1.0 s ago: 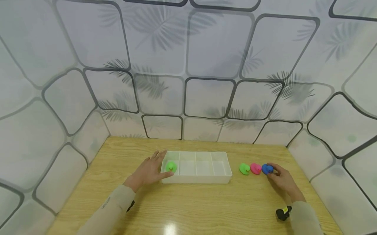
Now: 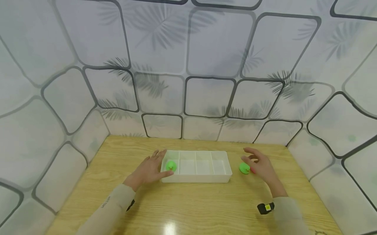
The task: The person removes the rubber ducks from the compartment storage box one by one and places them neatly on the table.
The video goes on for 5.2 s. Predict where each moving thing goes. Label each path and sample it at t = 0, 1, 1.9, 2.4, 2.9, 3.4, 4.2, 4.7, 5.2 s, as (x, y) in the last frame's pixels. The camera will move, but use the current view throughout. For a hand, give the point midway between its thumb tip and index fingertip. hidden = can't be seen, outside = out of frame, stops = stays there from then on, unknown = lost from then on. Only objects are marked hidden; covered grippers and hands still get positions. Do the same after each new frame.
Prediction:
right hand: (243, 152) (210, 152) (186, 157) (177, 159) (173, 162) (171, 163) stops

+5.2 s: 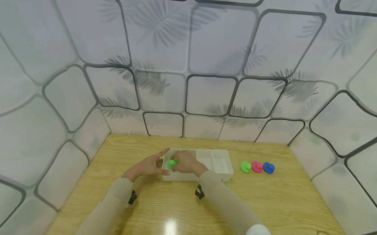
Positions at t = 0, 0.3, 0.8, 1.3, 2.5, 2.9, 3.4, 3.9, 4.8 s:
green rubber duck: (172, 164) (172, 162) (173, 158) (179, 154) (194, 151) (203, 150) (218, 150) (233, 150) (253, 154)
right hand: (171, 163) (171, 162) (173, 157) (178, 154) (192, 152) (202, 151) (217, 150) (231, 150) (253, 153)

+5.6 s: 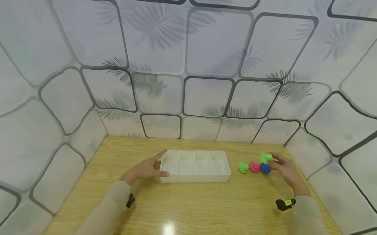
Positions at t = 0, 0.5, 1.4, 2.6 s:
green rubber duck: (266, 158) (275, 162) (277, 167) (276, 168)
right hand: (267, 157) (276, 160) (277, 165) (276, 167)

